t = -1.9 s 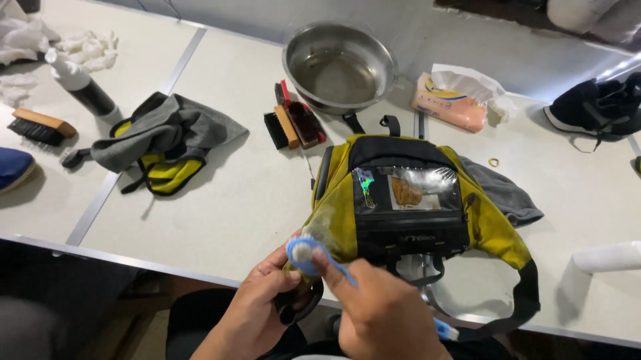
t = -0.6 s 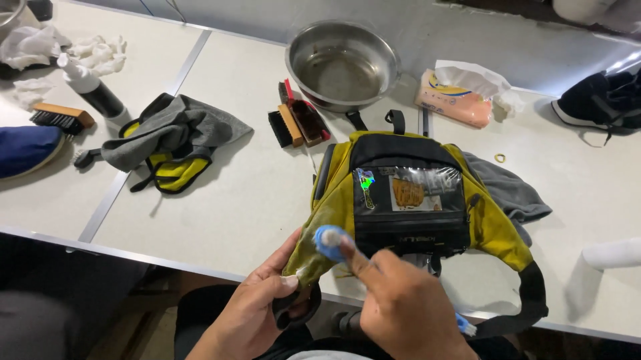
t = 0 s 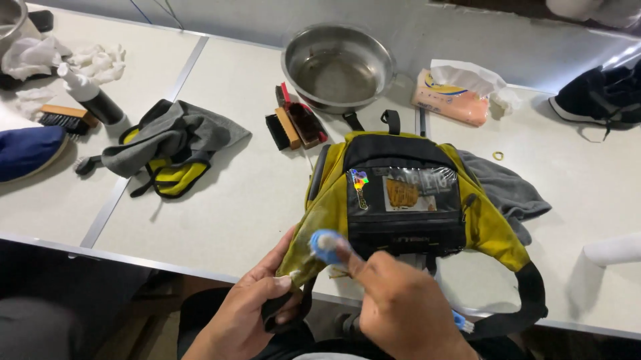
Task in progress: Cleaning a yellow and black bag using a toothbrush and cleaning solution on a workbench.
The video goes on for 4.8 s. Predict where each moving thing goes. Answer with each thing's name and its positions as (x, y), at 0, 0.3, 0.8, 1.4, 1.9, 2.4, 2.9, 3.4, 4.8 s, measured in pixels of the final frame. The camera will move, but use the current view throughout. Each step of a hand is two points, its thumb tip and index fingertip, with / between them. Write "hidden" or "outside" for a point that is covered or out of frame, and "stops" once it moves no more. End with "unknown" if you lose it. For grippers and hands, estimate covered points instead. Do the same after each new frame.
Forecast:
blue long-handled scrub brush: (371, 272) (380, 274) (343, 296) (340, 295) (337, 278) (343, 277) (363, 286) (337, 309) (331, 285)
left hand: (290, 280)/(296, 229) (288, 277)/(297, 228) (291, 278)/(299, 226) (282, 274)/(297, 220) (283, 272)/(302, 227) (284, 278)/(299, 227) (281, 280)/(295, 226) (276, 298)/(294, 226) (262, 298)/(288, 235)
right hand: (378, 290)/(335, 240) (385, 288)/(350, 241) (345, 309)/(304, 262) (347, 305)/(300, 258) (343, 290)/(304, 239) (359, 281)/(319, 229) (377, 286)/(331, 239) (343, 315)/(293, 273) (316, 302)/(282, 244)

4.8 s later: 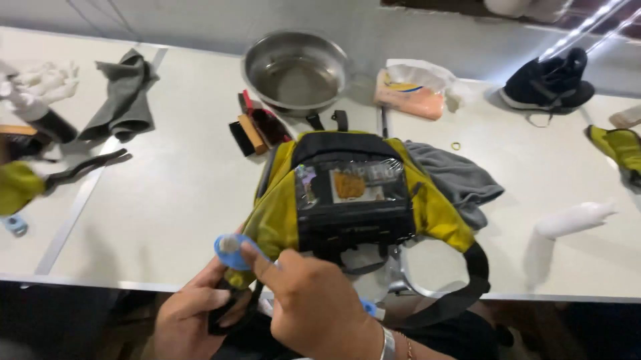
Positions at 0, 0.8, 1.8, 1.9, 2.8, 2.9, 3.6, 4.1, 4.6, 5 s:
blue long-handled scrub brush: (282, 276) (463, 186) (464, 194) stops
white foam pump bottle: (573, 220) (573, 220) (573, 220) (573, 220) (573, 220) (573, 220) (573, 220) (573, 220) (573, 220) (530, 214)
left hand: (221, 297)/(250, 233) (262, 270)/(243, 230) (248, 256)/(257, 246) (237, 260)/(249, 248) (238, 249)/(252, 243) (239, 249)/(253, 242) (235, 260)/(247, 250) (236, 260)/(250, 252) (251, 251)/(257, 237) (254, 247)/(260, 244)
right hand: (280, 296)/(241, 243) (452, 185)/(442, 184) (462, 192)/(469, 176) (501, 195)/(509, 181) (521, 216)/(574, 211) (537, 224)/(570, 226) (470, 159)/(532, 113) (404, 152)/(398, 147) unknown

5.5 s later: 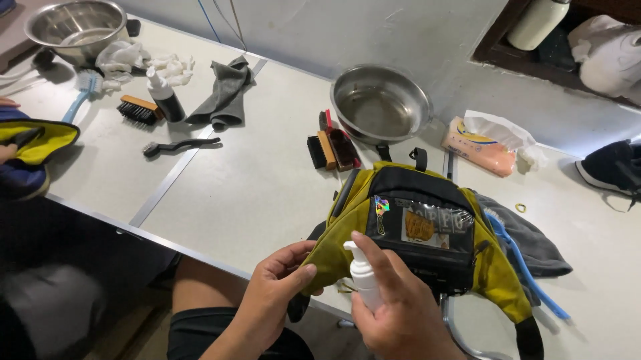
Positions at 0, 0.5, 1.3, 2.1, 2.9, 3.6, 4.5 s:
yellow and black waist bag: (419, 234) (416, 233) (406, 234) (417, 231) (413, 231) (416, 226) (418, 229)
blue long-handled scrub brush: (523, 266) (523, 266) (523, 266) (523, 246) (373, 270) (375, 286) (367, 299)
white foam pump bottle: (366, 278) (341, 271) outside (597, 294) stops
left hand: (314, 265)/(319, 246) (315, 269)/(323, 249) (302, 277)/(301, 247) (315, 274)/(313, 246) (319, 277)/(326, 247) (311, 273)/(316, 242) (310, 282)/(315, 248)
right hand: (356, 299)/(354, 237) (343, 293)/(336, 241) (617, 290)/outside (536, 255)/(528, 243) (404, 293)/(360, 254) (401, 311)/(355, 271) (389, 319)/(352, 278)

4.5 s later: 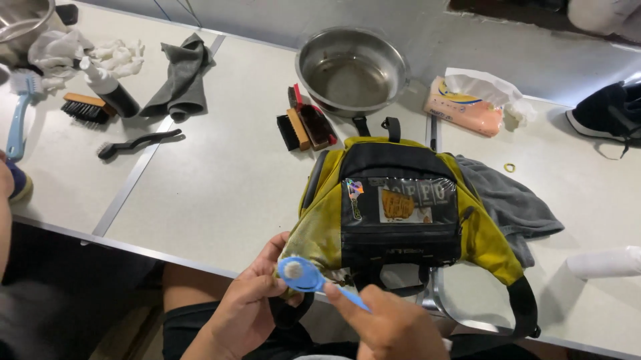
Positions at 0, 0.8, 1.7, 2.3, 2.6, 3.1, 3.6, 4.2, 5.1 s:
blue long-handled scrub brush: (349, 295) (338, 289) (334, 303) (331, 308) (347, 283) (351, 262) (348, 282) (354, 291) (370, 286)
left hand: (288, 283)/(294, 243) (286, 301)/(297, 234) (278, 313)/(293, 229) (276, 323)/(294, 235) (279, 322)/(300, 238) (313, 268)/(304, 246) (304, 269)/(317, 244) (303, 265)/(317, 265) (299, 269)/(316, 264)
right hand: (377, 309)/(332, 273) (367, 307)/(323, 270) (358, 321)/(318, 281) (339, 339)/(310, 289) (371, 308)/(326, 265) (360, 277)/(347, 233) (370, 304)/(331, 255) (364, 311)/(326, 265) (383, 313)/(342, 259)

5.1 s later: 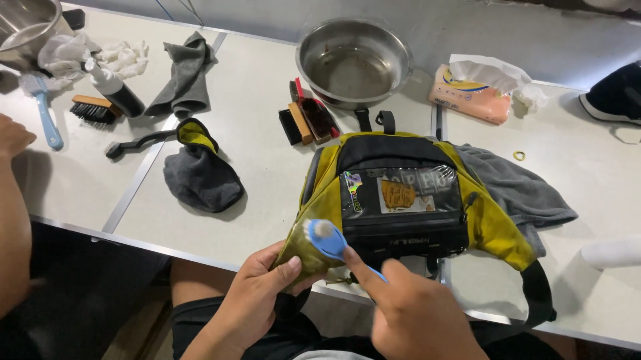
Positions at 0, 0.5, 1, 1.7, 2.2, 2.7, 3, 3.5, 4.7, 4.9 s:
blue long-handled scrub brush: (374, 273) (373, 291) (362, 255) (354, 261) (377, 291) (355, 307) (374, 278) (345, 296) (347, 310) (334, 297)
left hand: (302, 255)/(320, 251) (299, 252)/(318, 247) (298, 273)/(318, 244) (293, 292)/(307, 246) (284, 306)/(315, 242) (282, 304)/(308, 236) (282, 318)/(316, 237) (282, 321)/(308, 241) (286, 325)/(304, 264) (291, 331)/(305, 286)
right hand: (388, 300)/(346, 246) (389, 306)/(346, 260) (376, 291)/(332, 239) (374, 294)/(329, 242) (383, 306)/(344, 263) (369, 325)/(329, 283) (387, 309)/(345, 264) (359, 322)/(314, 276) (369, 331)/(323, 284) (363, 324)/(318, 283)

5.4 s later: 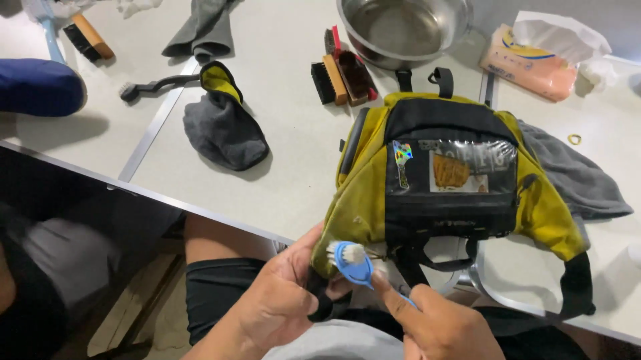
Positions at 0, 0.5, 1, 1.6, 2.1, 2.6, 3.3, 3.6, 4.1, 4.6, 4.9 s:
blue long-handled scrub brush: (399, 296) (401, 264) (384, 304) (404, 288) (393, 234) (394, 293) (402, 279) (481, 258) (408, 229) (406, 220) (397, 219)
left hand: (318, 304)/(355, 220) (320, 297)/(357, 216) (315, 305)/(349, 232) (313, 304)/(353, 226) (309, 306)/(356, 231) (311, 298)/(347, 221) (306, 288)/(330, 212) (306, 265)/(325, 218) (327, 219)/(332, 198) (324, 216)/(344, 197) (322, 210)/(340, 195)
right hand: (418, 308)/(372, 262) (415, 293)/(372, 239) (408, 293)/(361, 245) (423, 306)/(385, 248) (412, 273)/(371, 213) (417, 310)/(371, 249) (428, 291)/(393, 241) (483, 277)/(460, 237) (413, 242)/(410, 213) (410, 244)/(370, 182) (403, 246)/(363, 183)

